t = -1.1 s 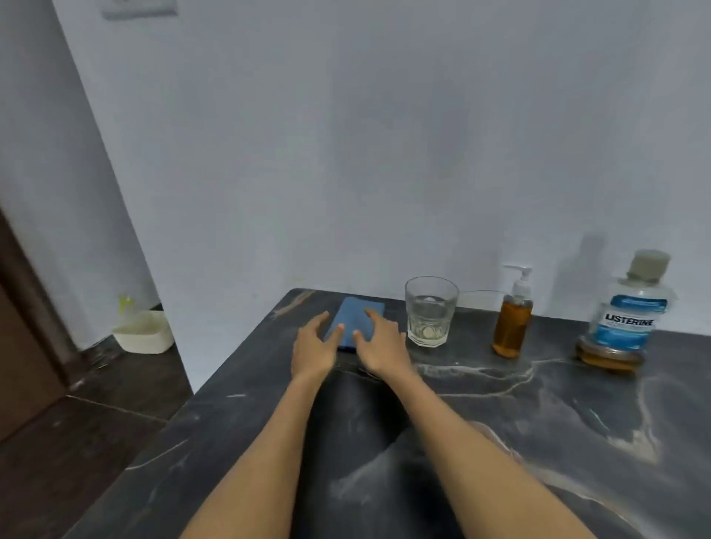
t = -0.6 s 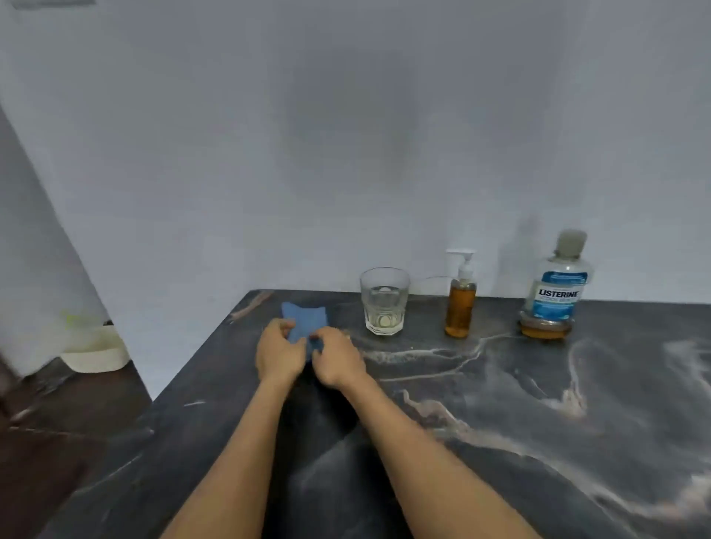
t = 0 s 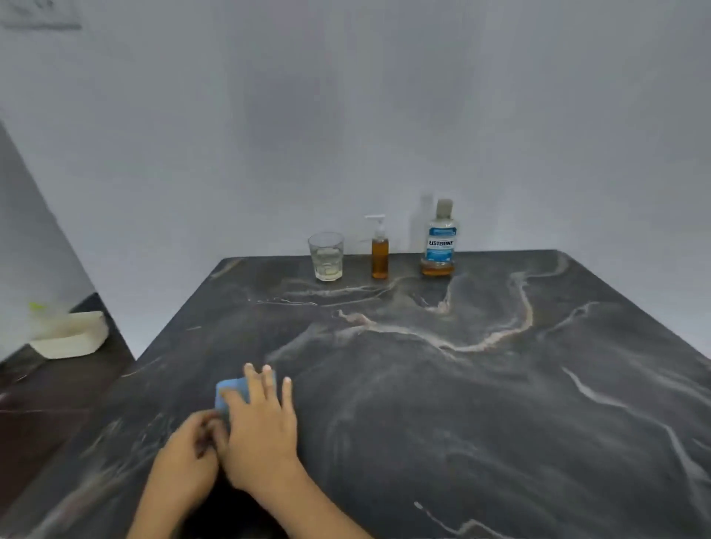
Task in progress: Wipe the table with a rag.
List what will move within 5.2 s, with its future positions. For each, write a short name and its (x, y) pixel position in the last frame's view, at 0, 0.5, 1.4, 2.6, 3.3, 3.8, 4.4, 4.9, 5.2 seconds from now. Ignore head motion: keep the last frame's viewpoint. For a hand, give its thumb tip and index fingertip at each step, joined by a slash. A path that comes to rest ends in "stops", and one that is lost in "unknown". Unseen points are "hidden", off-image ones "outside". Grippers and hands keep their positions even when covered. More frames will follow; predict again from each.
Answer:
folded blue rag: (244, 400) (353, 352) (245, 375) (258, 349) (356, 348) (371, 410) (368, 401) (447, 468) (615, 465)
left hand: (209, 446)/(226, 422) (233, 436)/(228, 411) (229, 393)/(234, 380) (241, 391)/(236, 380) (212, 393)/(222, 380) (198, 401)/(223, 390) (204, 397)/(239, 389) (199, 399)/(239, 398) (201, 398)/(241, 395)
right hand: (218, 413)/(233, 382) (342, 357)/(346, 335) (232, 385)/(233, 361) (247, 353)/(244, 336) (330, 358)/(346, 336) (369, 419)/(365, 383) (348, 411)/(365, 376) (431, 483)/(424, 430) (579, 460)/(597, 427)

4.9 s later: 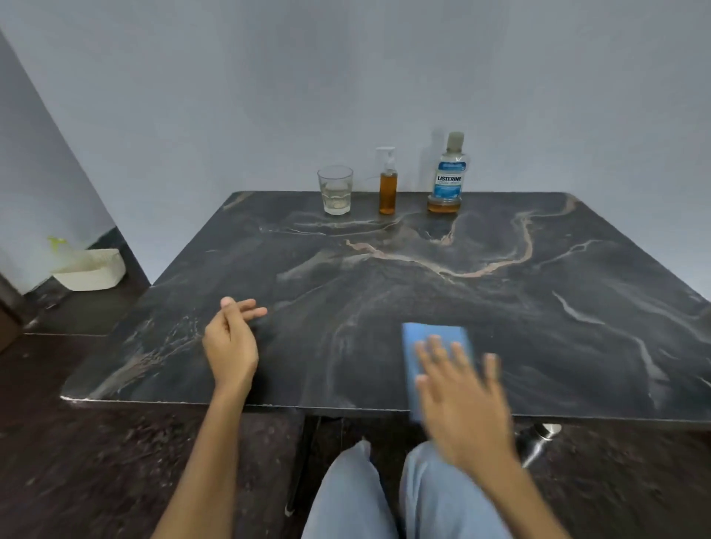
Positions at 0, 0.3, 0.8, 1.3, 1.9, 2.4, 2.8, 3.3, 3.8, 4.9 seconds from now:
folded blue rag: (438, 361) (586, 366) (280, 334) (473, 297) (388, 302) (303, 333) (307, 330) (307, 325) (306, 299) (286, 203)
left hand: (222, 298)/(256, 303) (224, 297)/(257, 300) (226, 297)/(256, 304) (237, 297)/(270, 309) (243, 298)/(263, 300) (253, 302)/(255, 294) (298, 330)/(255, 305) (292, 340)/(294, 317) (286, 304)/(286, 275) (273, 207)/(270, 196)
right hand: (422, 370)/(420, 333) (554, 359)/(576, 337) (257, 352)/(252, 324) (460, 298)/(463, 275) (355, 310)/(366, 283) (294, 338)/(302, 306) (319, 340)/(338, 308) (318, 345)/(327, 313) (323, 302)/(328, 280) (297, 206)/(301, 201)

